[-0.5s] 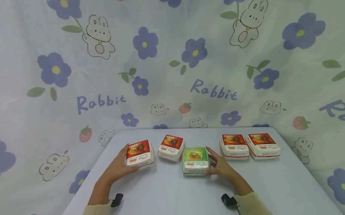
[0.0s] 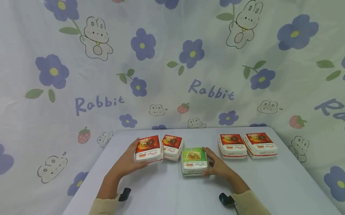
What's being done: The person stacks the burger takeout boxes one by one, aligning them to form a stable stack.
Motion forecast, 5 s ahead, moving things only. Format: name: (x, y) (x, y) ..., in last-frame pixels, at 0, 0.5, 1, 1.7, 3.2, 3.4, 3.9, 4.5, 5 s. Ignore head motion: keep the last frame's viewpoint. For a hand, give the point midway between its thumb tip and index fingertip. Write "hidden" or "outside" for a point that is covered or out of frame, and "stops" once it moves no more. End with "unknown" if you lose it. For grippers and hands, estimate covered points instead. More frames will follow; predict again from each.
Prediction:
red and white burger box: (149, 151) (160, 147) (170, 146) (185, 147) (193, 152) stops

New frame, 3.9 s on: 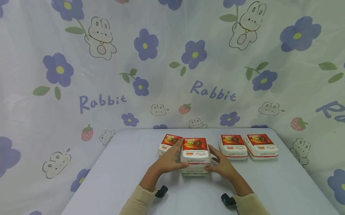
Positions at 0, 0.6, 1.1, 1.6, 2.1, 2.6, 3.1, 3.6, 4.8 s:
left hand: (181, 151) (182, 151) (177, 147) (166, 145) (162, 150) (158, 148) (152, 148) (155, 147) (155, 148)

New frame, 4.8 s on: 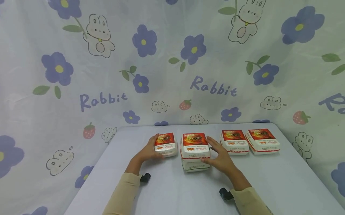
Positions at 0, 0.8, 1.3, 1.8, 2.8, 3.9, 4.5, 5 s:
red and white burger box: (165, 145) (163, 137) (163, 129) (172, 124) (180, 127) (191, 132) (193, 134) (193, 134)
left hand: (156, 146) (152, 138) (152, 129) (159, 125) (167, 126) (175, 132) (178, 135) (179, 135)
right hand: (198, 150) (199, 146) (200, 140) (200, 140) (199, 138) (201, 138) stops

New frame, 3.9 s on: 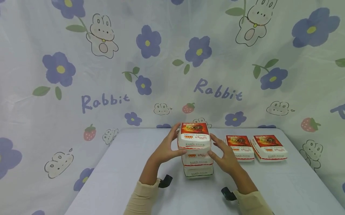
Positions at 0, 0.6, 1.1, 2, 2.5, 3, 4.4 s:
red and white burger box: (240, 148) (240, 148) (240, 148) (240, 148) (240, 148) (237, 148) (230, 146)
right hand: (204, 144) (206, 144) (206, 145) (211, 143) (229, 138) (230, 144) (229, 149)

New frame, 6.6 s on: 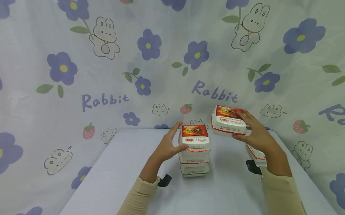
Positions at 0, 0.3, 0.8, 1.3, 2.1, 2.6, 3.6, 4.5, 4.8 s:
red and white burger box: (229, 122) (220, 118) (208, 119) (202, 120) (195, 122) (196, 125) stops
left hand: (180, 133) (181, 130) (182, 127) (182, 124) (175, 125) (176, 128) stops
right hand: (231, 124) (220, 122) (210, 121) (204, 122) (202, 126) (204, 129) stops

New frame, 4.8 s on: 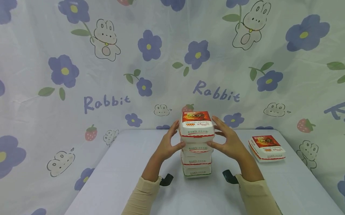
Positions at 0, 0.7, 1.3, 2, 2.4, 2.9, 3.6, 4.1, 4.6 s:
red and white burger box: (267, 148) (267, 148) (267, 148) (266, 148) (262, 148) (252, 147) (249, 146) (248, 146) (245, 141)
left hand: (177, 131) (175, 129) (174, 127) (169, 122) (172, 121) (174, 118) unknown
right hand: (205, 131) (217, 131) (249, 138) (274, 145) (267, 145) (257, 146) (248, 148) (246, 146) (244, 140)

